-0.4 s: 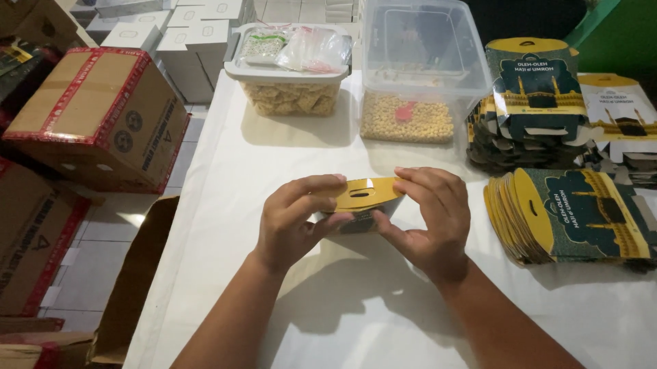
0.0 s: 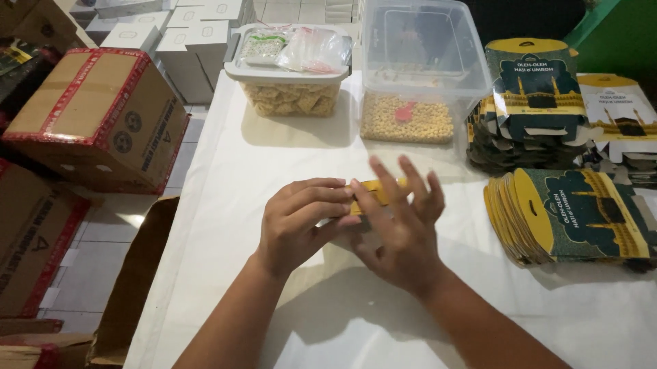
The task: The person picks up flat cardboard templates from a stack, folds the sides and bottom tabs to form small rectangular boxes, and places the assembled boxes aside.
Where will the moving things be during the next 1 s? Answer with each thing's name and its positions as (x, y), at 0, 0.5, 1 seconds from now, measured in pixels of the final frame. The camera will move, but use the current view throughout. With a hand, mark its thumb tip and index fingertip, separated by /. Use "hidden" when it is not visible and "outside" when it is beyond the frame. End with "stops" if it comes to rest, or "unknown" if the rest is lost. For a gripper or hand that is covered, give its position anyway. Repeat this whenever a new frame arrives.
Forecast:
left hand: (362, 216)/(349, 212) (357, 213)/(346, 205) (331, 196)/(323, 156)
right hand: (346, 226)/(350, 184) (402, 200)/(394, 176) (387, 203)/(431, 142)

